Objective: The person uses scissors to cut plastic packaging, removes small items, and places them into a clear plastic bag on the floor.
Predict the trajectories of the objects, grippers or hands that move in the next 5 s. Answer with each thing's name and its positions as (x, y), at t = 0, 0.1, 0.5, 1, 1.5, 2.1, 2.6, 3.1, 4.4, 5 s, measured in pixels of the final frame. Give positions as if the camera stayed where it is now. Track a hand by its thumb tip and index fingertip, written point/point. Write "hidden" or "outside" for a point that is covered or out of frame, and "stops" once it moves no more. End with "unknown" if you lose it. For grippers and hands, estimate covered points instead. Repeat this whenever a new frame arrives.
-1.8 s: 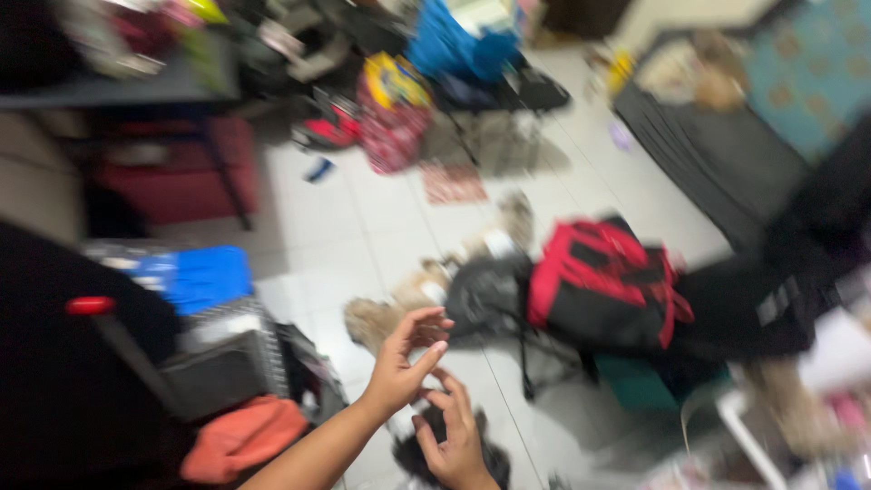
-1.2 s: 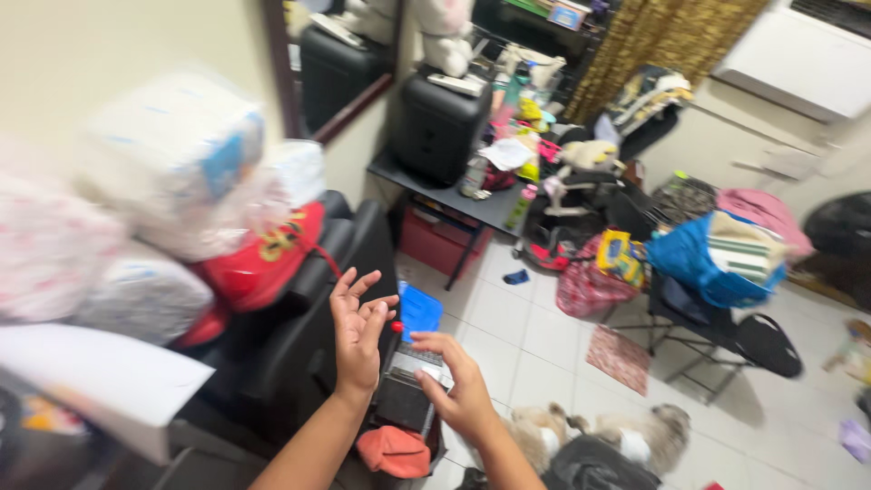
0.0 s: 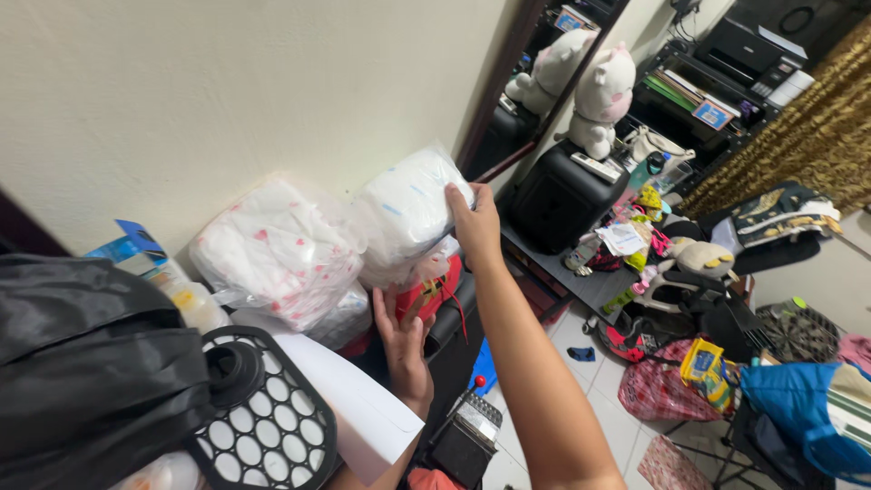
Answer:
blue-patterned diaper pack in clear plastic: (408, 207) (413, 215) (524, 300) outside outside outside outside outside outside outside
left hand: (416, 321)/(377, 290) (418, 318)/(382, 286) (440, 372)/(470, 313) outside outside outside outside outside outside outside
right hand: (451, 188)/(461, 190) (465, 194)/(469, 200) (617, 341)/(616, 349) outside outside outside outside outside outside outside

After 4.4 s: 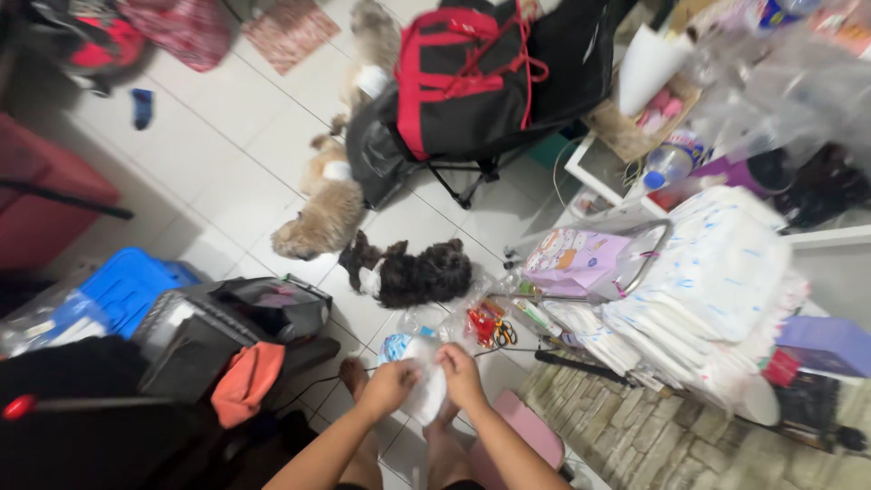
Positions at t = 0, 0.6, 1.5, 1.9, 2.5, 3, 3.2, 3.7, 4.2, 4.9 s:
blue-patterned diaper pack in clear plastic: (425, 381) (432, 324) (454, 297) (459, 253) (498, 299) (521, 335) (528, 339) (565, 369) (563, 362) (576, 359)
orange and black scissors: (501, 329) (501, 329) (505, 354) (502, 354) (521, 444) (539, 452) (553, 468) outside outside outside
left hand: (419, 376)/(418, 373) (422, 319)/(425, 326) (444, 291)/(449, 295) (445, 249)/(449, 259) (472, 286)/(479, 297) (490, 321)/(499, 333) (504, 327)/(511, 339) (541, 347)/(550, 357) (554, 348)/(557, 357) (555, 339)/(562, 348)
right hand: (441, 356)/(440, 357) (493, 354)/(501, 346) (502, 362)/(509, 363) (483, 348)/(484, 348) (565, 487)/(499, 477) (575, 480)/outside outside outside outside outside

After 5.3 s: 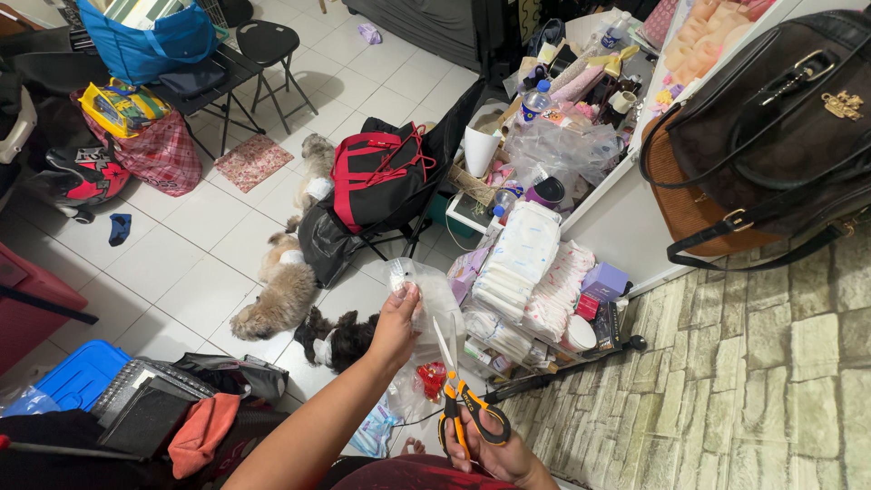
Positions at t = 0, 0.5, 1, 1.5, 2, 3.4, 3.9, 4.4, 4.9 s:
blue-patterned diaper pack in clear plastic: (430, 299) (434, 309) (433, 327) (425, 367) (357, 432) outside hidden hidden hidden
orange and black scissors: (455, 388) (453, 391) (534, 372) (593, 369) (411, 338) outside hidden hidden outside
left hand: (413, 289)/(419, 292) (422, 292)/(428, 299) (432, 314)/(426, 324) (430, 359)/(429, 361) (352, 398)/(352, 399) outside outside outside outside
right hand: (488, 411)/(454, 432) (485, 410)/(450, 429) (516, 403)/(517, 389) (558, 391)/(567, 376) (397, 369)/(401, 350) outside unknown

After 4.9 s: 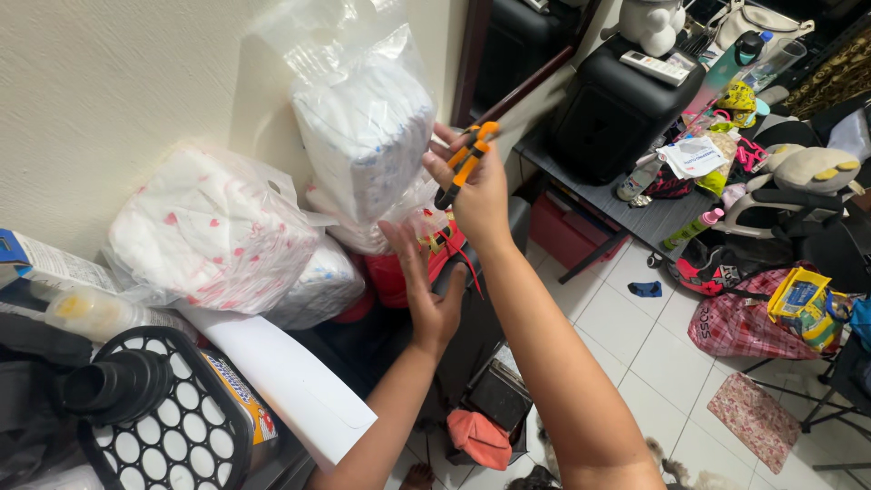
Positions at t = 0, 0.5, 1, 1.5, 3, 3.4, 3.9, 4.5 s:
orange and black scissors: (479, 139) (476, 166) (643, 440) outside outside outside (485, 307) (290, 153)
left hand: (465, 266)/(402, 226) (455, 265)/(378, 230) (622, 465)/(655, 405) outside outside outside (451, 333)/(447, 298) (358, 309)/(320, 280)
right hand: (426, 164)/(446, 149) (432, 197)/(448, 174) (593, 454)/(599, 420) outside outside outside (475, 348)/(476, 318) (286, 207)/(295, 190)

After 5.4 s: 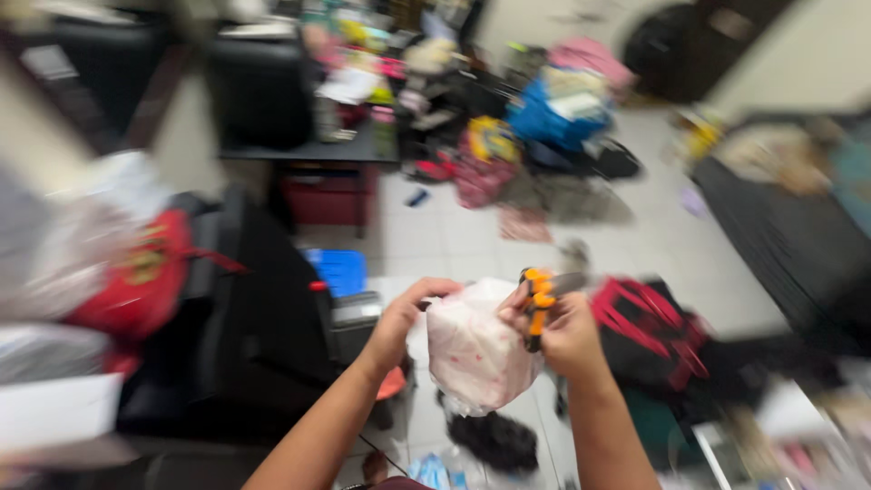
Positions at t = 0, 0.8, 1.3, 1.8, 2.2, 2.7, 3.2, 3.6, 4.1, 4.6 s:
pink-patterned diaper pack in clear plastic: (479, 346) outside outside outside outside outside outside outside outside outside
orange and black scissors: (539, 291) outside outside outside outside outside outside outside outside outside
left hand: (415, 310)/(457, 291) outside outside outside outside outside outside (678, 485)/outside outside outside
right hand: (504, 316)/(517, 302) outside outside outside outside outside outside outside outside outside

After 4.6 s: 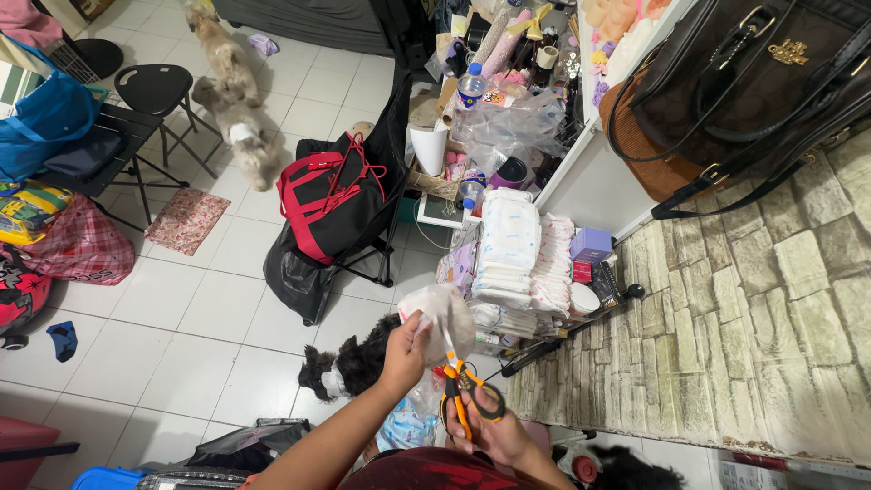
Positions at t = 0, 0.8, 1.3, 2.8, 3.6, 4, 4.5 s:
pink-patterned diaper pack in clear plastic: (438, 321) (421, 323) (416, 347) (306, 375) (330, 366) (333, 368) (344, 403)
orange and black scissors: (455, 369) (458, 371) (486, 372) (356, 372) (340, 318) (344, 320) (353, 358)
left hand: (427, 327)/(434, 321) (389, 285)/(397, 299) (415, 325)/(411, 318) (308, 374)/(292, 369) (309, 364)/(304, 371) (309, 368)/(303, 370) (330, 362)/(314, 360)
right hand: (484, 387)/(457, 413) (477, 394)/(464, 415) (497, 403)/(504, 402) (383, 367)/(380, 400) (334, 364)/(342, 322) (353, 353)/(350, 319) (363, 384)/(345, 359)

